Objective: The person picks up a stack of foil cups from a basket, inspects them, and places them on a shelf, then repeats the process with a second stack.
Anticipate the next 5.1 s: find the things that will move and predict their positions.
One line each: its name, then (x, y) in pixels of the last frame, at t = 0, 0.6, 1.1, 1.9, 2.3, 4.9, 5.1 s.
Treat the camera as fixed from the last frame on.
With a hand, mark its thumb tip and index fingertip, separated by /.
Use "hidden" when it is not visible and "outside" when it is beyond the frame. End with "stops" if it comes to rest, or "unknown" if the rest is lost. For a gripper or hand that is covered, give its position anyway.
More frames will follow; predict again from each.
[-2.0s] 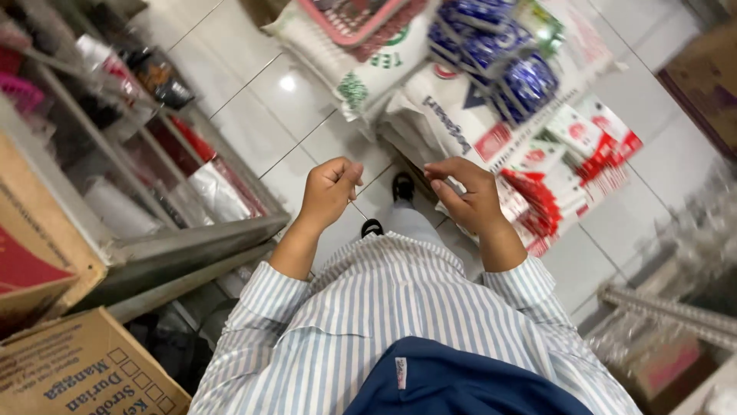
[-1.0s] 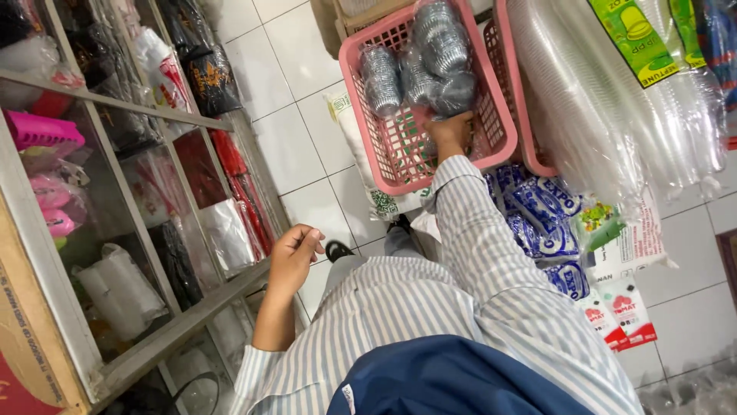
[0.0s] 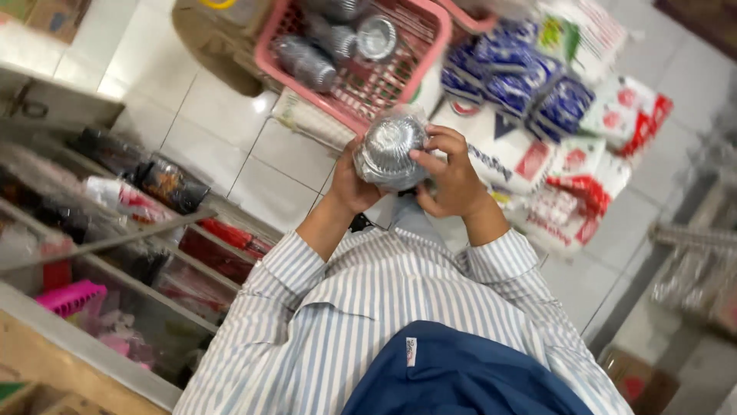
wrapped stack of foil cups: (391, 150) (501, 260) (603, 361) outside outside outside outside
left hand: (355, 139)/(396, 136) (493, 254)/(520, 238) (610, 356)/(618, 349) outside outside outside outside
right hand: (423, 188)/(416, 159) (538, 298)/(546, 240) (600, 384)/(671, 386) outside outside outside outside

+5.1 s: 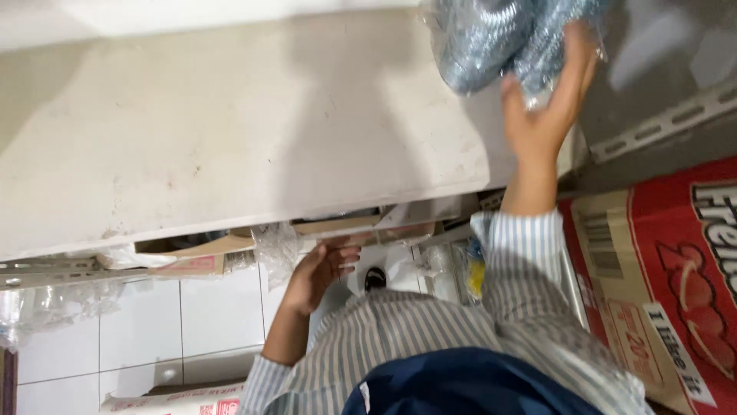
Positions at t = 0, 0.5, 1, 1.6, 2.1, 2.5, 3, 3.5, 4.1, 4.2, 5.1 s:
left hand: (322, 244)/(346, 237) (276, 309)/(295, 327) outside outside outside outside outside outside outside outside outside
right hand: (512, 84)/(564, 39) (327, 338)/(312, 333) outside outside outside outside outside outside outside outside outside

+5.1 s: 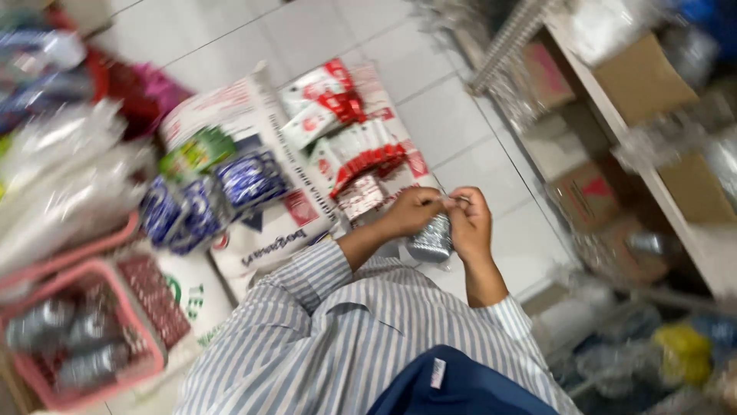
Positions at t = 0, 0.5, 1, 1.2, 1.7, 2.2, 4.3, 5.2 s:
wrapped stack of foil cups: (431, 236) (446, 207) (520, 258) (553, 276) (695, 237) outside outside outside
left hand: (446, 207)/(440, 216) (470, 167)/(470, 171) (564, 254)/(563, 240) (587, 262)/(575, 262) (700, 215)/(713, 225) outside outside outside
right hand: (450, 206)/(451, 199) (466, 182)/(464, 194) (569, 248)/(550, 249) (629, 276)/(608, 270) (733, 252)/outside outside unknown

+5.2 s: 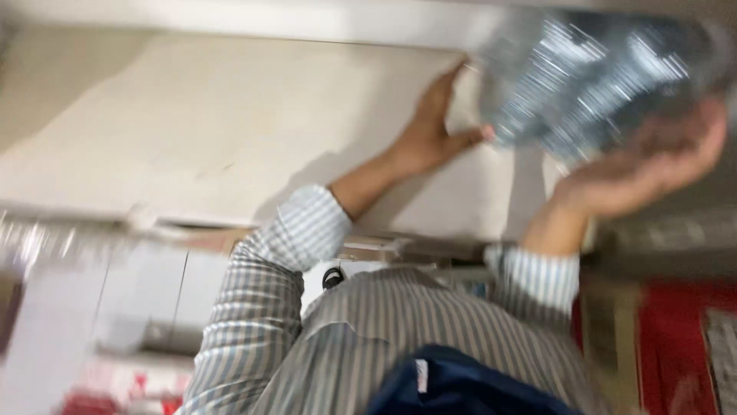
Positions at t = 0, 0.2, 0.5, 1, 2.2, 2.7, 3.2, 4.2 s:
left hand: (487, 131)/(457, 53) (392, 148)/(360, 95) (253, 286)/(231, 246) outside outside outside outside outside
right hand: (653, 155)/(698, 119) (469, 196)/(470, 152) (344, 276)/(321, 252) outside outside outside outside outside

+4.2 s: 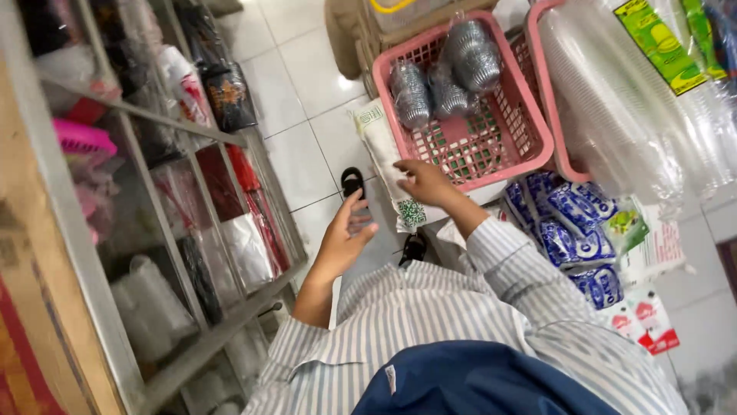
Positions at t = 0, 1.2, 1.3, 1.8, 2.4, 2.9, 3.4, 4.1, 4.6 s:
wrapped stack of foil cups: (410, 95) (456, 140) (457, 170) (458, 357) outside outside outside outside outside
left hand: (375, 228)/(359, 191) (430, 123)/(437, 116) (448, 143)/(455, 137) (491, 335)/(484, 344) outside outside outside outside outside
right hand: (400, 183)/(395, 163) (445, 155)/(481, 135) (460, 186)/(491, 164) (486, 389)/(487, 370) outside outside outside outside outside

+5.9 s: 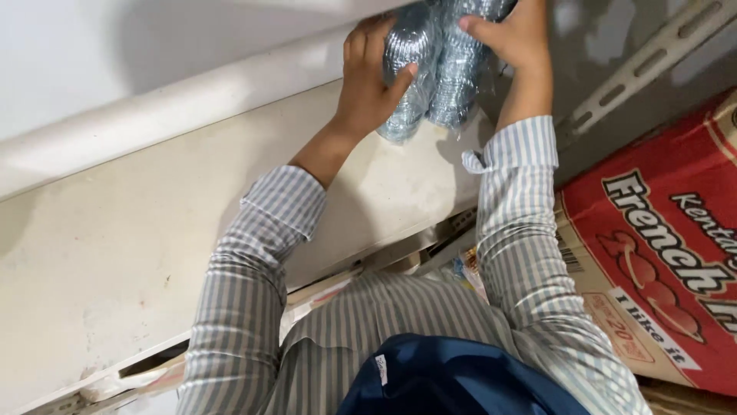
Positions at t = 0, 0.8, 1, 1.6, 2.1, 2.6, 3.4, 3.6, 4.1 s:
wrapped stack of foil cups: (481, 14) (470, 33) (467, 38) hidden hidden hidden hidden hidden hidden
left hand: (412, 65)/(390, 16) (401, 62)/(366, 8) (373, 63)/(340, 15) (272, 234)/(247, 179) outside outside outside outside outside

